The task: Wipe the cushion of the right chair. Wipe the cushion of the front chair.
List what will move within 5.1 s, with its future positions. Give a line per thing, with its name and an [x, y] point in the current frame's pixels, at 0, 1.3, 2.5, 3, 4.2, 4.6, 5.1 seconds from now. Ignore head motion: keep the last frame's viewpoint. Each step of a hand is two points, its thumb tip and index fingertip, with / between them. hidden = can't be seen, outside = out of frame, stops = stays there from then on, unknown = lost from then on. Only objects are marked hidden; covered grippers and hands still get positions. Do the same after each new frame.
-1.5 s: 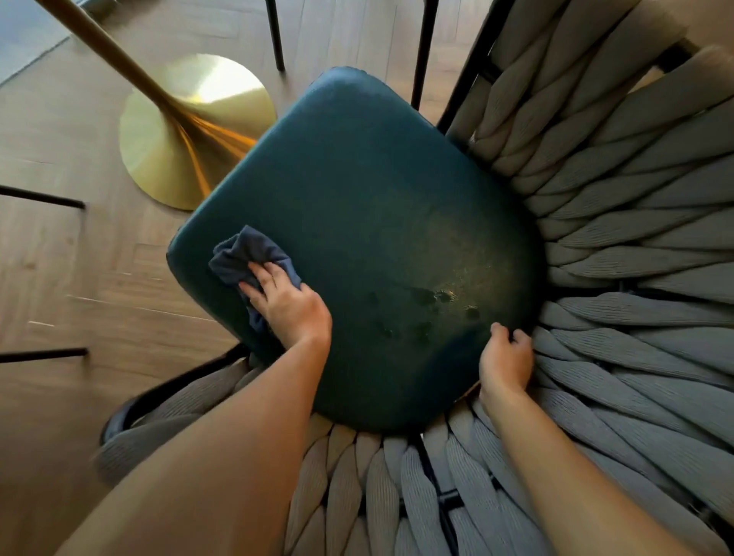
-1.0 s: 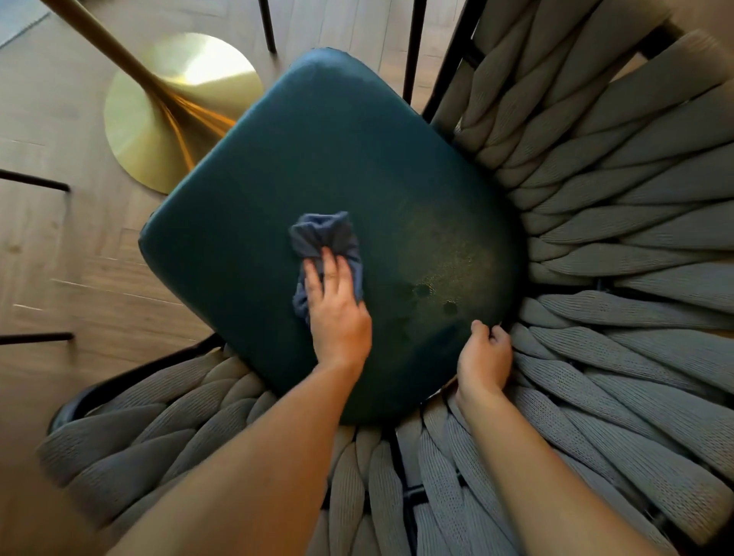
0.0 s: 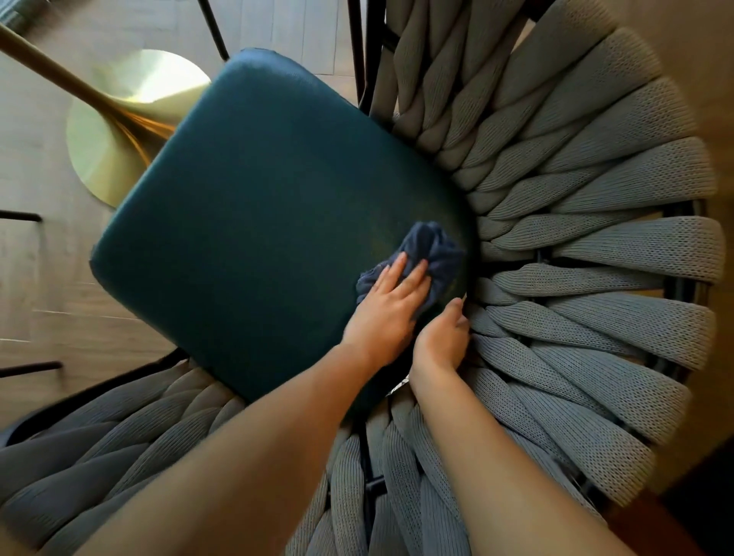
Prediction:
blue cleaning cloth: [422, 259] [324, 282] [258, 265] [173, 391] outside outside outside
left hand: [413, 310]/[423, 279] [336, 336]/[339, 293] [227, 262]/[233, 254] [138, 377]/[155, 359] outside outside unknown
right hand: [458, 301]/[445, 307] [452, 301]/[446, 306] [450, 301]/[448, 306] [432, 302]/[419, 321] outside outside unknown

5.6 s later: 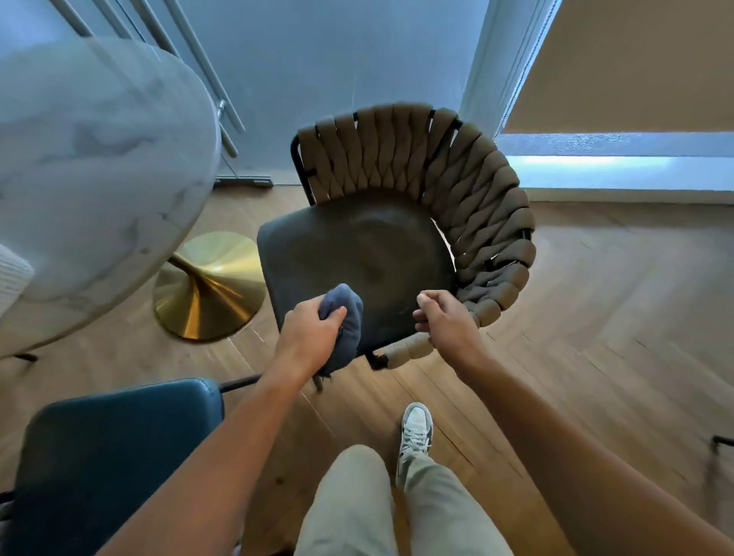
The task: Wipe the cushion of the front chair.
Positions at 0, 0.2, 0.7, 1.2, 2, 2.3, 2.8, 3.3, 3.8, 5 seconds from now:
blue cleaning cloth: [345, 323] [339, 281] [248, 220] [282, 232] [295, 214] [303, 215] [331, 201] [346, 194] [381, 190] [294, 242]
left hand: [340, 302]/[345, 311] [330, 265]/[335, 272] [254, 229]/[254, 235] [302, 255]/[291, 238] [315, 231]/[305, 216] [313, 230]/[302, 217] [344, 212]/[335, 201] [364, 207]/[357, 195] [394, 210]/[391, 195] [312, 255]/[300, 243]
right hand: [420, 292]/[414, 297] [410, 250]/[407, 258] [395, 204]/[394, 213] [412, 212]/[426, 211] [413, 210]/[424, 211] [414, 211]/[425, 210] [416, 211]/[426, 211] [416, 210]/[425, 211] [427, 214]/[430, 217] [424, 232]/[437, 230]

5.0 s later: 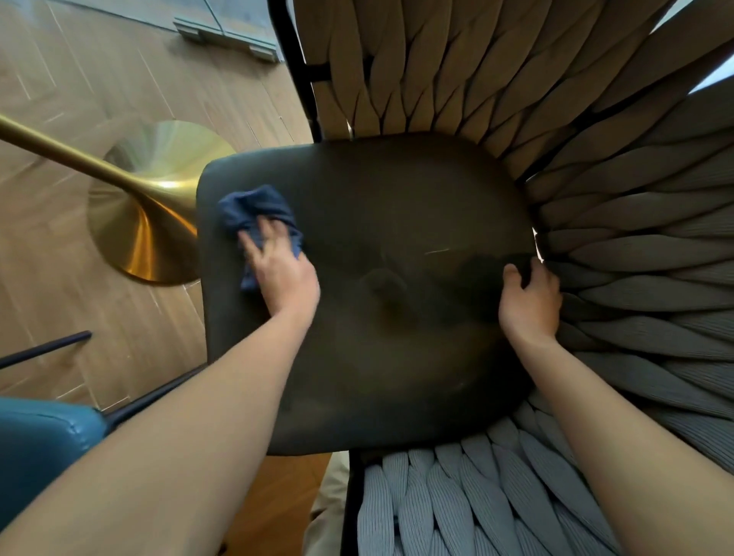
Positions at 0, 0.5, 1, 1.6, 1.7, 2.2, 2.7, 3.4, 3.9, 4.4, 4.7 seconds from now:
blue cleaning cloth: [259, 218] [313, 224] [378, 243] [409, 234] [429, 215] [402, 260] [238, 279] [227, 286] [320, 268] [401, 277] [393, 249]
left hand: [290, 251]/[273, 219] [333, 265]/[326, 234] [374, 291]/[379, 259] [409, 272]/[406, 241] [448, 254]/[440, 220] [383, 299]/[390, 284] [246, 321]/[237, 291] [274, 304]/[250, 283] [355, 308]/[337, 276] [403, 326]/[405, 293] [419, 295]/[406, 261]
right hand: [513, 264]/[535, 256] [517, 260]/[540, 252] [519, 260]/[541, 254] [539, 255]/[548, 252] [545, 259]/[549, 255] [524, 301]/[541, 295] [527, 300]/[543, 293] [523, 301]/[542, 293] [526, 304]/[543, 296] [530, 301]/[542, 295] [539, 298]/[535, 295]

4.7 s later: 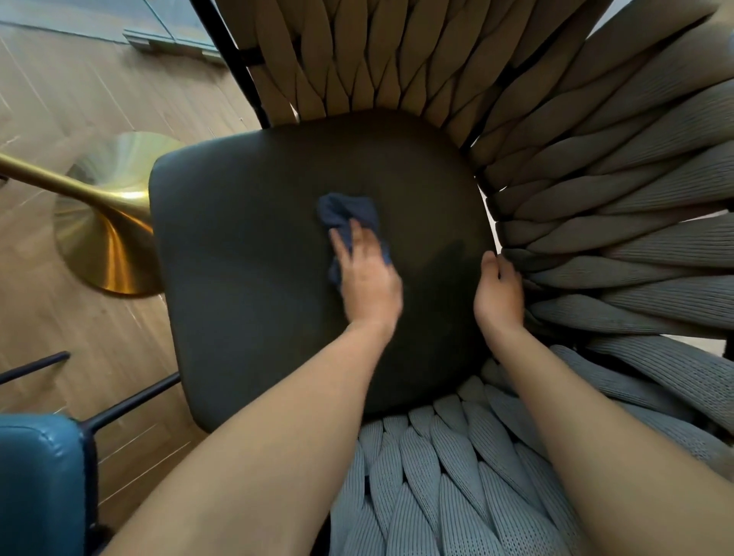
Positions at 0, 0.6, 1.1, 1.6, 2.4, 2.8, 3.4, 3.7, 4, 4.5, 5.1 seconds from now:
blue cleaning cloth: [349, 221] [462, 242] [344, 269] [181, 340] [309, 333] [385, 327] [451, 314] [370, 351] [248, 348] [360, 374] [372, 390]
left hand: [379, 262]/[364, 232] [458, 280]/[468, 257] [319, 316]/[331, 295] [214, 369]/[199, 347] [299, 384]/[307, 347] [379, 377]/[386, 344] [435, 351]/[453, 324] [341, 382]/[361, 369] [250, 394]/[251, 361] [336, 423]/[355, 393] [340, 434]/[357, 428]
right hand: [491, 252]/[491, 253] [504, 254]/[493, 258] [485, 273]/[496, 273] [485, 269]/[493, 270] [480, 257]/[493, 265] [482, 258]/[491, 266] [484, 265]/[486, 271] [465, 278]/[480, 276] [443, 294]/[464, 281] [445, 294]/[464, 278] [431, 303]/[448, 281]

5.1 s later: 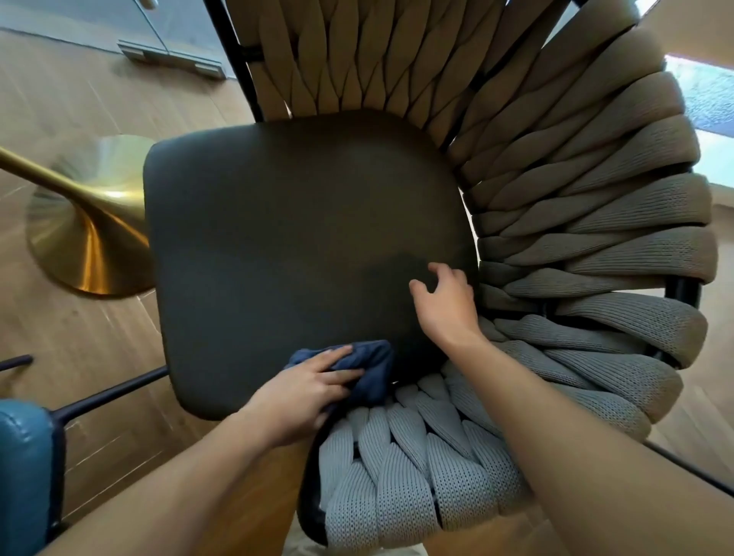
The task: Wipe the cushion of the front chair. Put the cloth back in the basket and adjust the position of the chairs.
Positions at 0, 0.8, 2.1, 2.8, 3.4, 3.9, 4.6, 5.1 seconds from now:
blue cleaning cloth: [360, 366] [143, 366] hidden hidden outside hidden hidden hidden
left hand: [328, 408]/[345, 407] [140, 372]/[152, 346] unknown
right hand: [416, 279]/[431, 263] [297, 313]/[299, 270] unknown

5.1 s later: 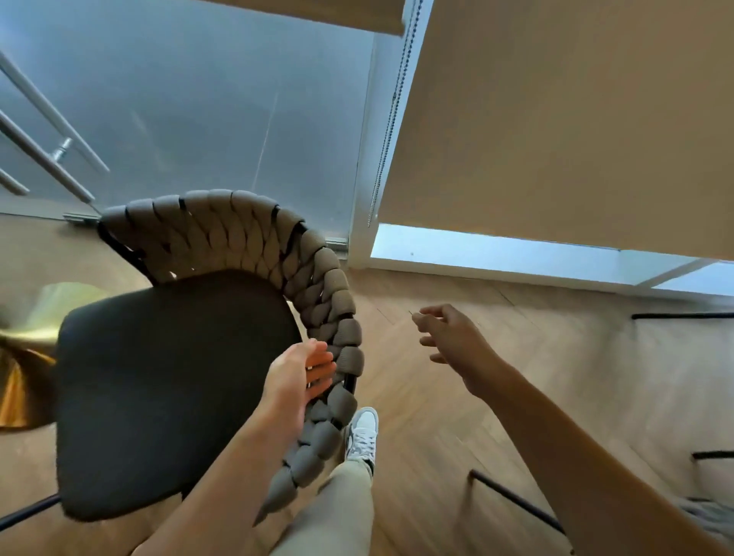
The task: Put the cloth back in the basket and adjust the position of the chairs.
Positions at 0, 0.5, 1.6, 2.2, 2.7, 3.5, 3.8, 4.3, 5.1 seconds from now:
woven-back chair with dark grey cushion: [201, 378] [201, 378] [224, 359] [218, 357] [197, 335] [177, 318] [167, 308] stops
left hand: [313, 344]/[328, 349] [304, 275]/[319, 277] [330, 369]/[336, 367] [327, 383]/[327, 392] [274, 382]/[272, 395] [210, 375]/[227, 387] [236, 395]/[250, 395] [250, 499]/[257, 482] outside
right hand: [415, 311]/[417, 312] [376, 225]/[375, 232] [292, 252]/[294, 253] [297, 255]/[298, 250] [280, 249]/[284, 248] [255, 239]/[260, 239] [270, 249]/[282, 257] [261, 349]/[269, 362] outside

